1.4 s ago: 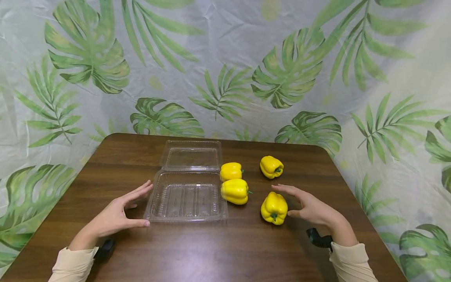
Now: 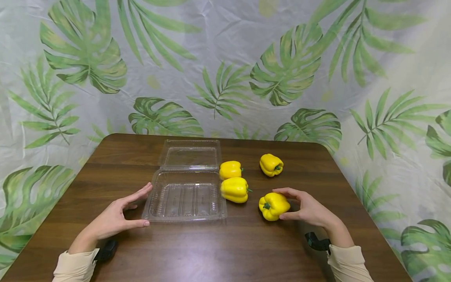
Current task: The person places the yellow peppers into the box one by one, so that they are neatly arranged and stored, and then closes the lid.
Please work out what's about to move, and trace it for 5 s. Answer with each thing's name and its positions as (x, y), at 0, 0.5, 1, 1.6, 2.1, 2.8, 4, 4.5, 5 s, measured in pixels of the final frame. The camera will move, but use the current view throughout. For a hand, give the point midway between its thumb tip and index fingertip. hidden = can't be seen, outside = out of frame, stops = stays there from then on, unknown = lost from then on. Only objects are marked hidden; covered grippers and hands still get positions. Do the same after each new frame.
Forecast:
yellow bell pepper: (273, 207) (274, 205) (274, 197) (265, 184) (254, 174) (229, 165) (185, 178) (178, 187) (174, 189)
right hand: (278, 202) (280, 200) (278, 192) (270, 180) (257, 171) (232, 161) (187, 173) (178, 182) (174, 183)

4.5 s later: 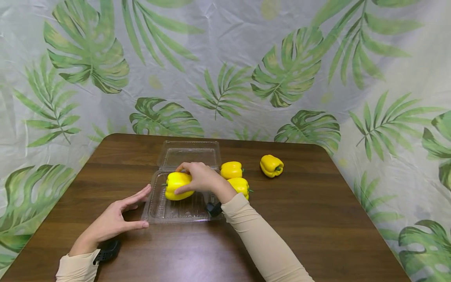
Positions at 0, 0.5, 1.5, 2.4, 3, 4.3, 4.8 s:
right hand: (179, 181) (175, 183) (178, 183) (180, 184) (180, 183) (196, 171) (232, 154)

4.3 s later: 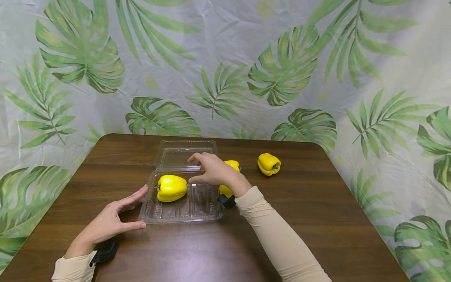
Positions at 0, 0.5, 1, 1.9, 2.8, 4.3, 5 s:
right hand: (193, 171) (229, 153) (251, 150) (267, 156) (269, 160) (278, 168) (268, 166)

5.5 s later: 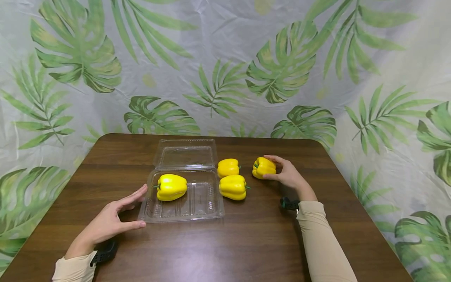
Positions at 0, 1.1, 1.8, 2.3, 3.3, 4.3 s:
yellow bell pepper: (264, 168) (261, 162) (251, 160) (243, 161) (223, 167) (206, 174)
right hand: (266, 165) (264, 159) (254, 157) (244, 158) (223, 164) (204, 172)

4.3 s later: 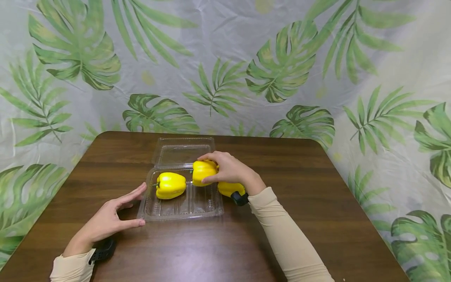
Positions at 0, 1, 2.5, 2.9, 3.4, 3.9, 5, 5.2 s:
yellow bell pepper: (205, 173) (198, 181) stops
right hand: (204, 171) (196, 178) (196, 181) (196, 181) (196, 177) (213, 172) (233, 183) (235, 184)

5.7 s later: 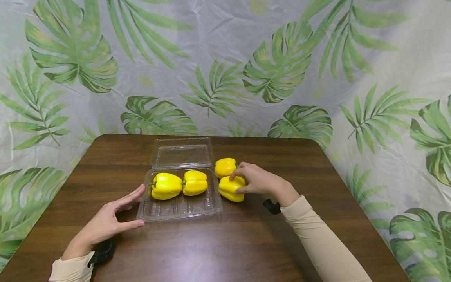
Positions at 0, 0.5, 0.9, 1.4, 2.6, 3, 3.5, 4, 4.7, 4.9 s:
yellow bell pepper: (233, 189) (236, 190) (238, 191) (239, 191) stops
right hand: (235, 187) (239, 188) (242, 189) (244, 189) (250, 182) (247, 186) (245, 191) stops

